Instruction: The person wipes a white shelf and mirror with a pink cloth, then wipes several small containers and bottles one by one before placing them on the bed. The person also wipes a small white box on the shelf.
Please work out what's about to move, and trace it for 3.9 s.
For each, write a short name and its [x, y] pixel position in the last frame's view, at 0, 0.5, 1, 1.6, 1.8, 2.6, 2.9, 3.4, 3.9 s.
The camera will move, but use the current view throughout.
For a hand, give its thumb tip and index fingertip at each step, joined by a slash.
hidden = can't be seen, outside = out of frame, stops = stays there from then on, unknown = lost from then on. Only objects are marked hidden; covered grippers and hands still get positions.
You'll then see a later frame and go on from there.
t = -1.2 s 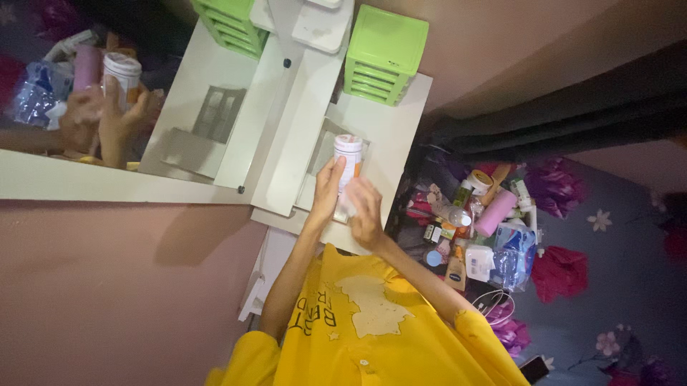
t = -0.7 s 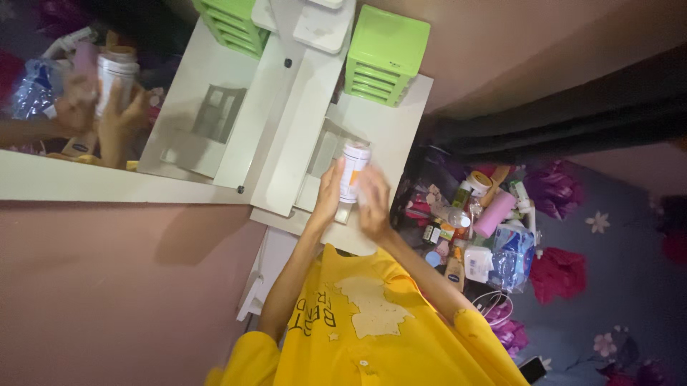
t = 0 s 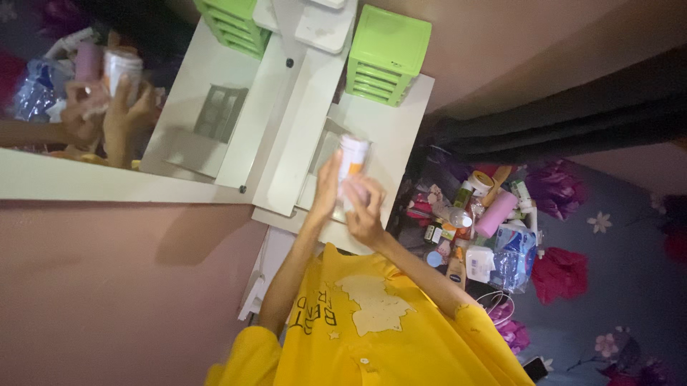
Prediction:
white powder bottle with orange label: [351, 164] [352, 165] [356, 181] [361, 188] [358, 188] [353, 172] [350, 165] stops
small pale pink cloth: [352, 194] [354, 190] [365, 154] [382, 165] [373, 177] [377, 177] [356, 202] [354, 203] [365, 199]
left hand: [336, 156]/[352, 161] [336, 155]/[352, 157] [351, 169]/[359, 169] [367, 184]/[365, 173] [365, 176]/[364, 164] [346, 166]/[354, 162] [335, 158]/[350, 155] [342, 159]/[356, 156] [342, 160]/[354, 156]
right hand: [354, 207]/[347, 186] [357, 204]/[351, 188] [373, 161]/[367, 151] [383, 164]/[376, 158] [375, 175]/[368, 167] [378, 183]/[378, 172] [356, 207]/[356, 197] [352, 206]/[351, 195] [360, 198]/[364, 190]

